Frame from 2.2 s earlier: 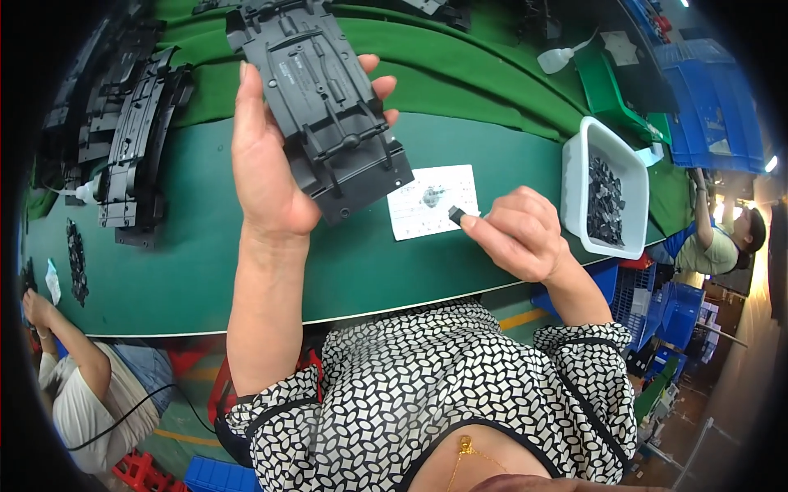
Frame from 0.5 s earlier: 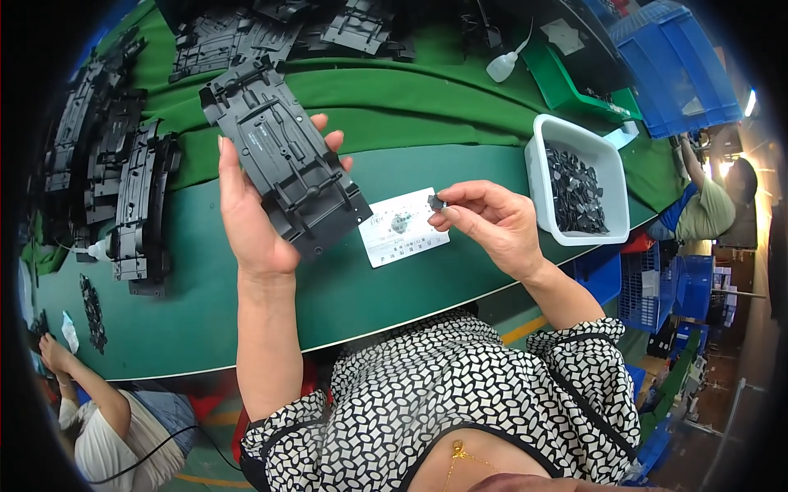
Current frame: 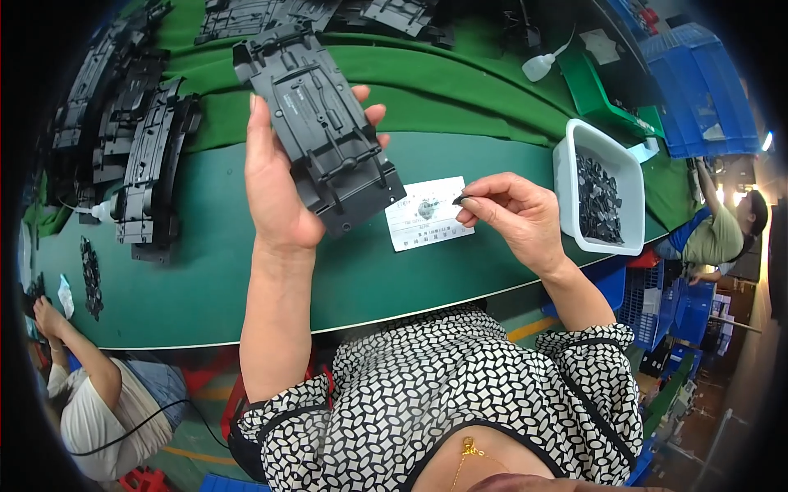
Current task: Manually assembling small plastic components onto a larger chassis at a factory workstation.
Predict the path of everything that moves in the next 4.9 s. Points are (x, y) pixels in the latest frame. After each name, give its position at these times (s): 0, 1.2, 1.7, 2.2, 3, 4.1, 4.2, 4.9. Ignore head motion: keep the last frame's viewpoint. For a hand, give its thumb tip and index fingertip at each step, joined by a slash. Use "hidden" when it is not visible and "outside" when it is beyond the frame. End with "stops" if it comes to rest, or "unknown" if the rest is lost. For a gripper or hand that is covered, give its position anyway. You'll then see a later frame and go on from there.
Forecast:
small black plastic tab: (459, 200) (428, 206) (429, 201) (428, 214) (432, 203) (434, 209) (439, 207) (412, 189)
right hand: (473, 206)/(465, 193) (444, 204)/(442, 198) (446, 203)/(447, 197) (447, 226)/(446, 218) (445, 212)/(448, 200) (455, 214)/(453, 206) (462, 215)/(459, 206) (447, 208)/(440, 194)

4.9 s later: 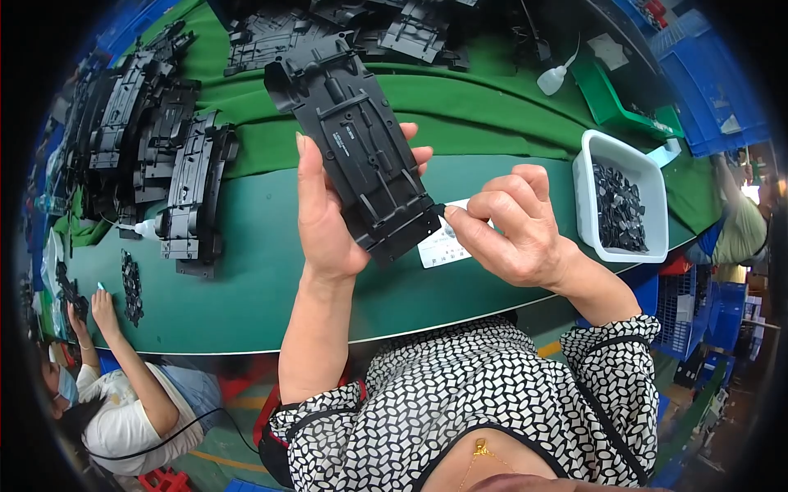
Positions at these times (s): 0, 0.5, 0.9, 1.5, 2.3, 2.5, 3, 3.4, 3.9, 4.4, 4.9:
black plastic model car chassis: (359, 145) (363, 146) (356, 143) (328, 149) (323, 160) (330, 157) (303, 154) (319, 149) (332, 150) (339, 141) (325, 151)
small black plastic tab: (438, 210) (437, 213) (431, 211) (433, 214) (416, 204) (416, 202) (384, 197) (395, 192) (397, 187) (399, 181) (402, 176)
small black plastic tab: hidden hidden hidden hidden hidden hidden hidden hidden hidden (488, 221) (457, 220)
left hand: (293, 141)/(384, 115) (296, 141)/(390, 116) (290, 146)/(383, 113) (245, 203)/(352, 112) (246, 214)/(341, 119) (252, 208)/(345, 117) (239, 169)/(306, 108) (256, 157)/(324, 103) (270, 149)/(363, 116) (278, 139)/(367, 110) (262, 146)/(333, 99)
right hand: (471, 227)/(462, 214) (469, 233)/(455, 215) (463, 231)/(448, 217) (445, 225)/(436, 244) (428, 219)/(418, 238) (427, 216)/(415, 238) (589, 188)/(588, 182) (591, 184)/(589, 179) (586, 210)/(588, 198) (500, 219)/(497, 218) (474, 223)/(469, 216)

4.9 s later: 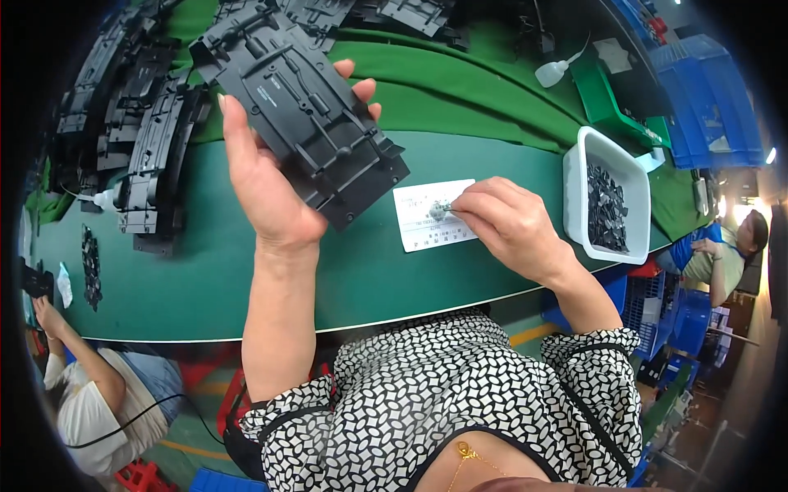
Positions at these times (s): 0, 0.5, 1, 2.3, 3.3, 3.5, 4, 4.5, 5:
black plastic model car chassis: (302, 113) (308, 118) hidden (316, 117) (336, 112) (350, 112) (357, 105) (365, 105) (371, 104)
small black plastic tab: (393, 149) (397, 149) hidden (404, 154) (421, 160) (431, 171) (429, 178) stops
small black plastic tab: (447, 208) (442, 213) (448, 209) (443, 205) (459, 209) (422, 226) (391, 223) (389, 222) (382, 219)
right hand: (467, 213)/(463, 204) (469, 223)/(458, 212) (467, 212)/(464, 203) (458, 206)/(462, 201) (475, 213)/(473, 206) (448, 229)/(438, 217) (426, 227)/(404, 221) (430, 229)/(406, 220) (429, 235)/(404, 218)

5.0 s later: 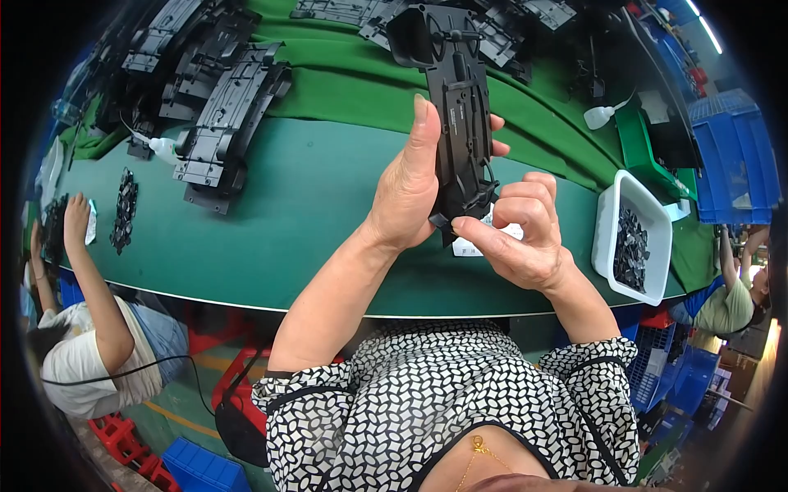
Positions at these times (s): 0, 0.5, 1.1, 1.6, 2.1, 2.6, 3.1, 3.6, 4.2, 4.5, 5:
black plastic model car chassis: (456, 121) (438, 106) (425, 105) (412, 112) (403, 118) (412, 118) (419, 118) (423, 119) (420, 121) (421, 121) (411, 114)
small black plastic tab: (492, 197) (492, 182) (492, 164) hidden hidden hidden hidden hidden hidden hidden hidden
small black plastic tab: (441, 221) (462, 231) (439, 211) (447, 206) (455, 201) (429, 176) (428, 179) (435, 178) (429, 182) (428, 183) (463, 184)
left hand: (403, 95)/(490, 117) (411, 132)/(459, 88) (398, 143)/(439, 78) unknown
right hand: (477, 244)/(463, 223) (469, 224)/(466, 232) (450, 213)/(446, 231) unknown

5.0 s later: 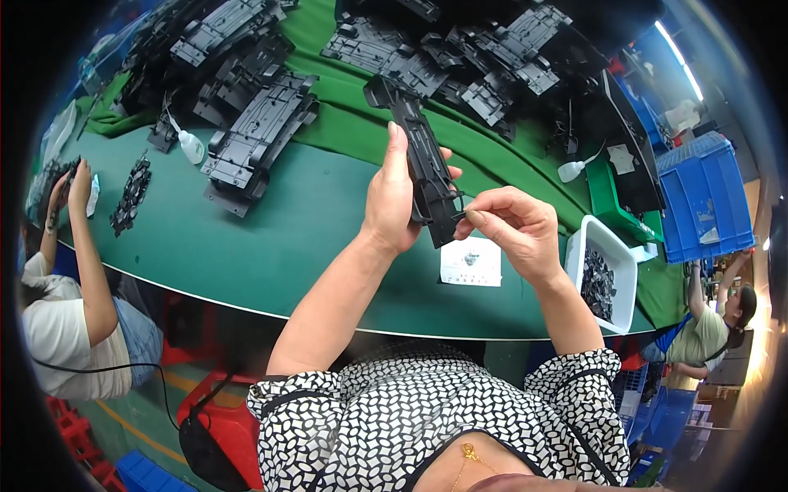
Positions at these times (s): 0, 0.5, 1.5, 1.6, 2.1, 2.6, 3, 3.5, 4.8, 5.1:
black plastic model car chassis: (421, 157) (416, 155) (416, 150) (414, 148) (418, 147) (423, 147) (406, 142) (404, 140) (402, 140) (398, 139)
small black plastic tab: hidden hidden (466, 204) (466, 202) (468, 204) (466, 203) (466, 200) (464, 196) (475, 184) (470, 182)
small black plastic tab: (459, 215) (457, 211) (444, 229) (444, 232) (440, 236) (430, 236) (425, 235) (424, 235) (435, 238) (428, 237)
left hand: (383, 125)/(443, 150) (383, 125)/(439, 148) (380, 127)/(441, 139) (380, 127)/(443, 138) (383, 129)/(445, 136) (394, 134)/(437, 128) (374, 137)/(437, 134) (373, 140)/(428, 127) (388, 173)/(420, 120) (380, 172)/(414, 119)
right hand: (473, 219)/(466, 210) (471, 219)/(463, 209) (462, 241)/(461, 226) (464, 246)/(461, 230) (464, 255)/(454, 238) (461, 258)/(451, 237) (458, 258)/(451, 239) (451, 259)/(446, 240) (447, 239)/(442, 253) (439, 237)/(438, 255)

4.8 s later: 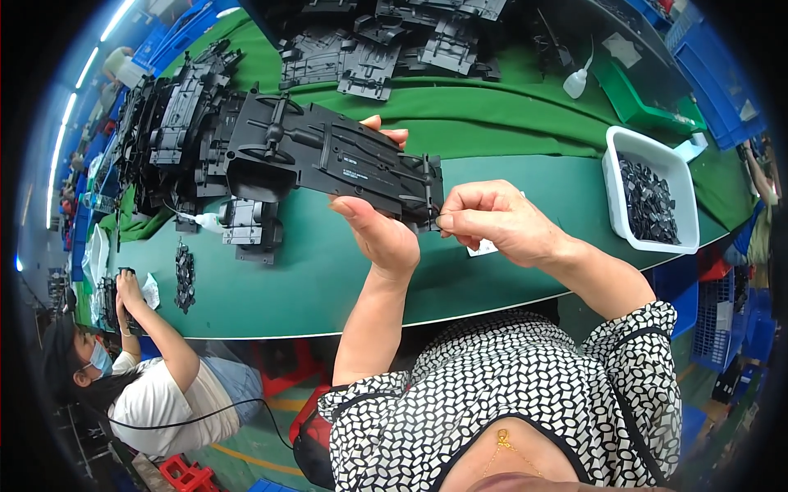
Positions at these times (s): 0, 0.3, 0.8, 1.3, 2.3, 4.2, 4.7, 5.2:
black plastic model car chassis: (339, 160) (336, 160) (335, 162) (330, 168) (368, 136) (377, 135) (329, 149) (325, 154)
small black plastic tab: (435, 162) (430, 161) (427, 162) (421, 164) hidden hidden (420, 158) (415, 164)
small black plastic tab: (432, 224) (428, 224) (427, 224) (422, 225) hidden hidden (394, 221) (401, 224)
left hand: (325, 208)/(359, 123) (320, 209)/(355, 124) (316, 214)/(352, 126) (312, 218)/(349, 130) (385, 179)/(376, 119) (388, 179)/(380, 118) (290, 187)/(343, 104) (301, 201)/(341, 115)
right hand: (442, 222)/(446, 235) (437, 221)/(446, 237) (437, 220)/(449, 236) (431, 223)/(441, 238) (453, 196)/(462, 206) (465, 200)/(477, 210) (449, 211)/(455, 218) (446, 208)/(452, 227)

